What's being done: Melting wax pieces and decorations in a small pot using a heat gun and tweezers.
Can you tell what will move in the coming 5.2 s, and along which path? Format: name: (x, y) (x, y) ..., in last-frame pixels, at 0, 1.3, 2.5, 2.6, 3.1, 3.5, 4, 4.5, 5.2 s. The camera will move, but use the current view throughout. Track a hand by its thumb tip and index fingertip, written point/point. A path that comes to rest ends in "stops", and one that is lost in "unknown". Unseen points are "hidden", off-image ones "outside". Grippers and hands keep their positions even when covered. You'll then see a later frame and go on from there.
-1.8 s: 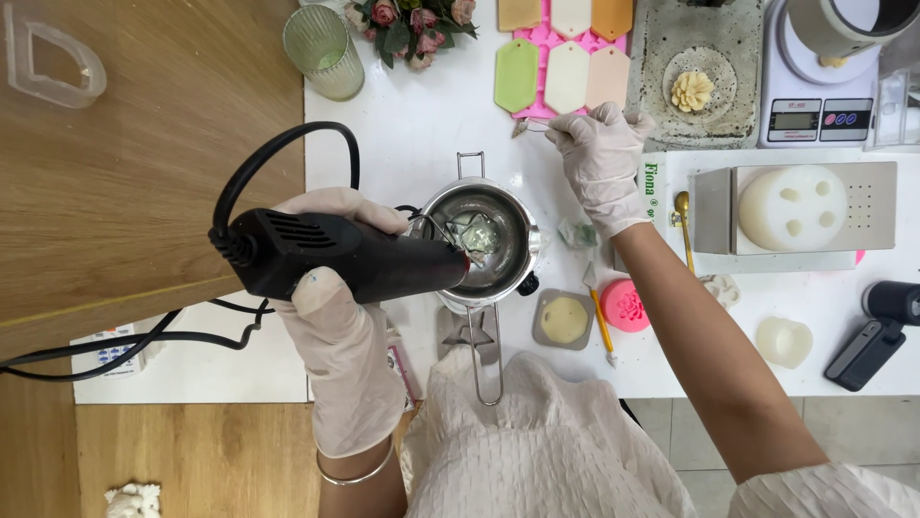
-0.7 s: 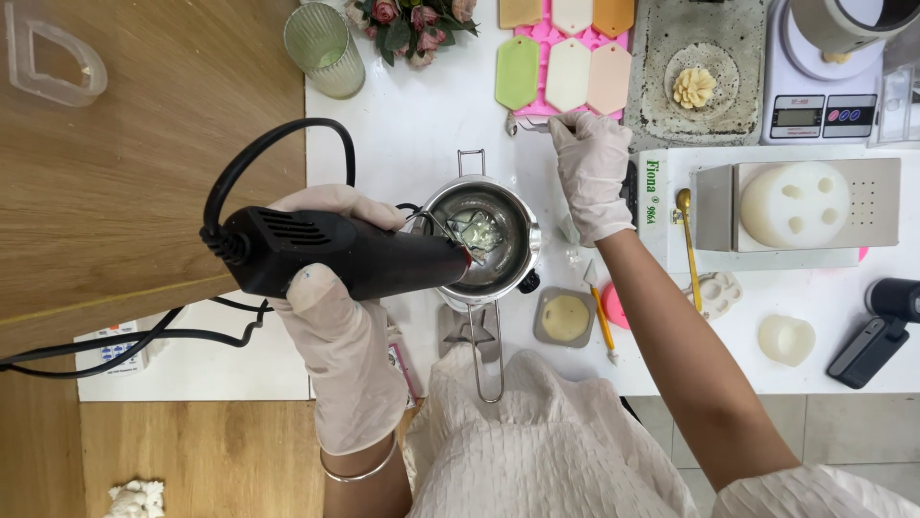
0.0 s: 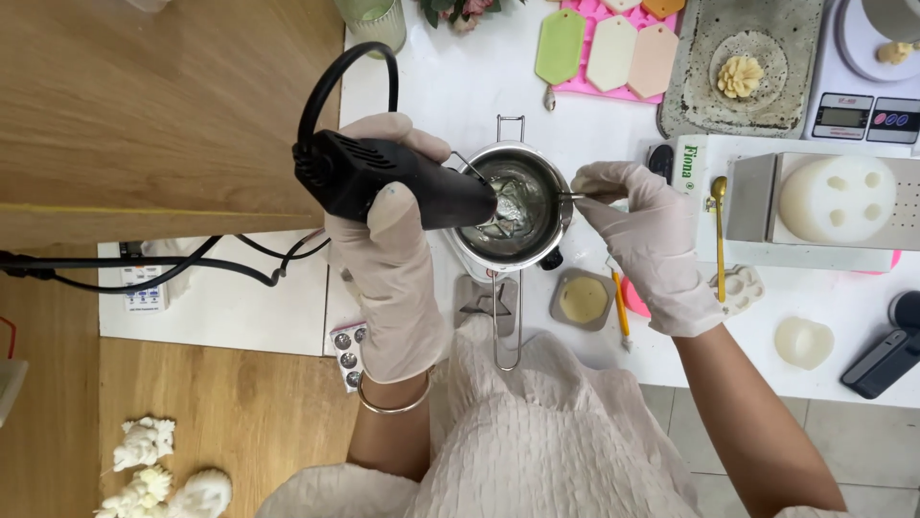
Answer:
black heat gun: (395, 184) (385, 207) (374, 213) (369, 216) (372, 215) (382, 220) (441, 211) (444, 205) (401, 205)
metal tweezers: (589, 194) (531, 186) (531, 195) (530, 195) (564, 195) (587, 202) (603, 213) (784, 166) (670, 212)
small wax-coated decoration piece: hidden hidden hidden hidden hidden (547, 205) (578, 208) (763, 168) (733, 175)
left hand: (398, 199)/(398, 132) (399, 211)/(399, 154) (385, 222)/(387, 159) (374, 233)/(382, 162) (374, 232)/(383, 159) (383, 236)/(393, 164) (426, 229)/(426, 157) (432, 224)/(431, 154) (394, 229)/(396, 157)
right hand: (578, 202)/(583, 176) (544, 194)/(538, 180) (545, 204)/(539, 195) (545, 203)/(540, 195) (580, 186)/(595, 175) (613, 195)/(634, 187) (625, 209)/(648, 204) (817, 163)/(812, 166) (687, 218)/(710, 188)

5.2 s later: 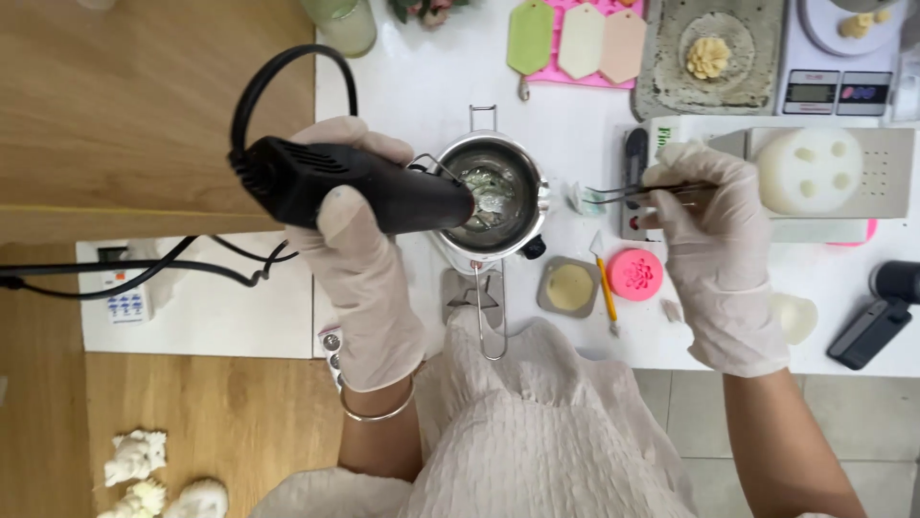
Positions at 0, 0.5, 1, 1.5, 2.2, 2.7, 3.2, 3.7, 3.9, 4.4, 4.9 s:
black heat gun: (356, 190) (329, 206) (366, 180) (396, 168) (399, 171) (394, 174) (386, 177) (385, 180) (382, 180) (376, 183) (372, 188)
metal tweezers: (640, 190) (488, 196) (495, 170) (508, 173) (515, 172) (504, 175) (511, 174) (516, 174) (504, 175) (503, 176) (511, 177)
left hand: (344, 211)/(353, 144) (326, 223)/(334, 158) (399, 190)/(373, 141) (442, 167)/(399, 130) (451, 175)/(409, 145) (443, 182)/(403, 144) (436, 183)/(399, 144) (431, 187)/(390, 146) (429, 183)/(392, 143) (425, 189)/(386, 147) (421, 198)/(371, 151)
right hand: (657, 195)/(676, 164) (505, 202)/(490, 191) (508, 180)/(501, 163) (514, 192)/(512, 174) (524, 179)/(522, 165) (505, 181)/(512, 168) (518, 170)/(520, 167) (522, 170)/(523, 162) (507, 175)/(510, 165) (508, 177)/(508, 168) (519, 174)/(521, 169)

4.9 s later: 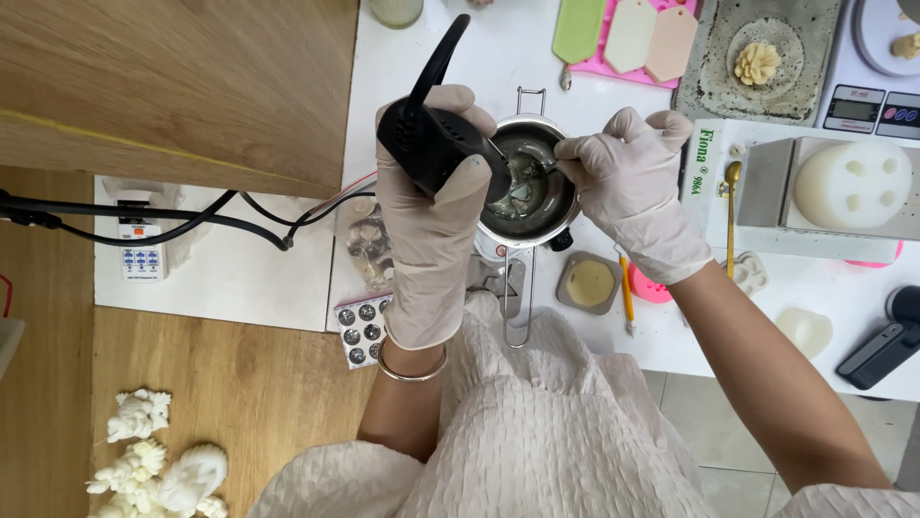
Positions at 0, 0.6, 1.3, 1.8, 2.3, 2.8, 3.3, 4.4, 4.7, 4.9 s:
black heat gun: (440, 151) (439, 154) (435, 157) (436, 151) (424, 153) (420, 158) (420, 164) (419, 166) (425, 166) (436, 163)
metal tweezers: (555, 163) (553, 166) (551, 168) (548, 175) (556, 160) (558, 154) (536, 158) (544, 157) (580, 153) (594, 164)
left hand: (489, 165)/(442, 113) (490, 166)/(447, 119) (487, 173)/(442, 118) (491, 164)/(453, 135) (479, 170)/(434, 128) (474, 170)/(426, 128) (477, 179)/(428, 129) (471, 179)/(424, 126) (475, 175)/(433, 130) (487, 174)/(444, 129)
right hand: (563, 161)/(566, 155) (560, 164)/(563, 156) (561, 173)/(562, 163) (580, 185)/(552, 168) (567, 157)/(569, 148) (562, 151)/(567, 147) (545, 167)/(539, 159) (549, 150)/(553, 147) (586, 164)/(587, 149) (604, 169)/(611, 157)

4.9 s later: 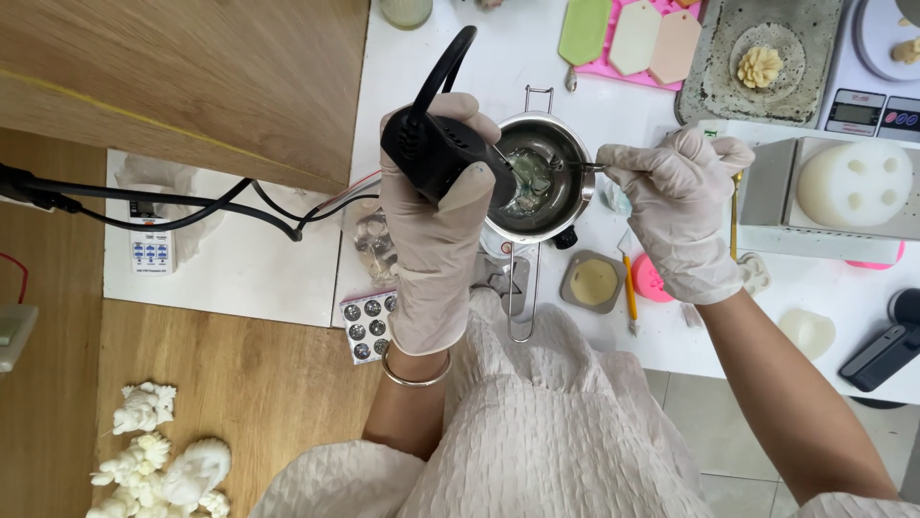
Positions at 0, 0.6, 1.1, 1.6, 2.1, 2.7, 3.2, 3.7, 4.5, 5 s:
black heat gun: (446, 160) (460, 165) (442, 171) (439, 171) (417, 188) (308, 219) (281, 230) (257, 232) (216, 229) (303, 202)
metal tweezers: (597, 165) (605, 182) (607, 188) (614, 189) (620, 189) (618, 191) (621, 193) (619, 191) (537, 177) (535, 178)
left hand: (495, 171)/(454, 127) (500, 173)/(467, 119) (461, 169)/(441, 123) (457, 166)/(438, 125) (423, 218)/(395, 132) (221, 302)/(241, 174) (168, 350)/(225, 196) (103, 376)/(206, 224) (83, 366)/(168, 212) (202, 288)/(256, 147)
right hand: (605, 170)/(612, 159) (622, 186)/(614, 173) (621, 189)/(619, 183) (635, 194)/(625, 181) (643, 196)/(627, 186) (636, 197)/(632, 187) (639, 199)/(634, 189) (638, 197)/(635, 191) (543, 175)/(541, 168) (542, 184)/(541, 174)

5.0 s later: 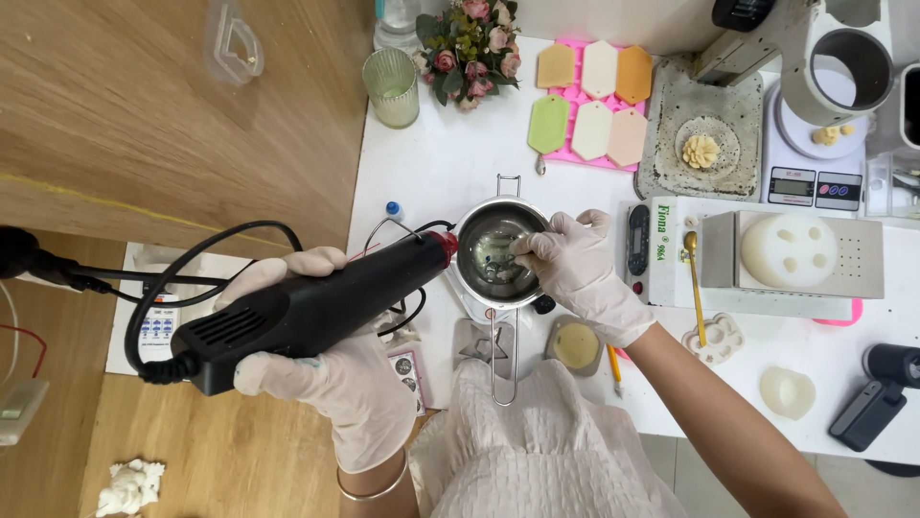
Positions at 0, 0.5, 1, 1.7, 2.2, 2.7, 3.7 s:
black heat gun: (316, 308) (266, 327) (258, 331) (323, 318) (324, 317) (344, 312) (389, 294)
metal tweezers: (516, 258) (508, 259) (558, 252) (741, 274) (727, 266) (581, 270) (535, 260)
left hand: (242, 386)/(279, 262) (181, 423)/(222, 301) (173, 431)/(215, 312) (250, 410)/(271, 311) (259, 404)/(282, 309) (282, 380)/(303, 272) (361, 323)/(371, 250)
right hand: (523, 262)/(521, 254) (518, 260)/(513, 256) (564, 253)/(558, 242) (753, 279)/(759, 279) (738, 277)/(734, 264) (596, 276)/(598, 258) (543, 259)/(538, 252)

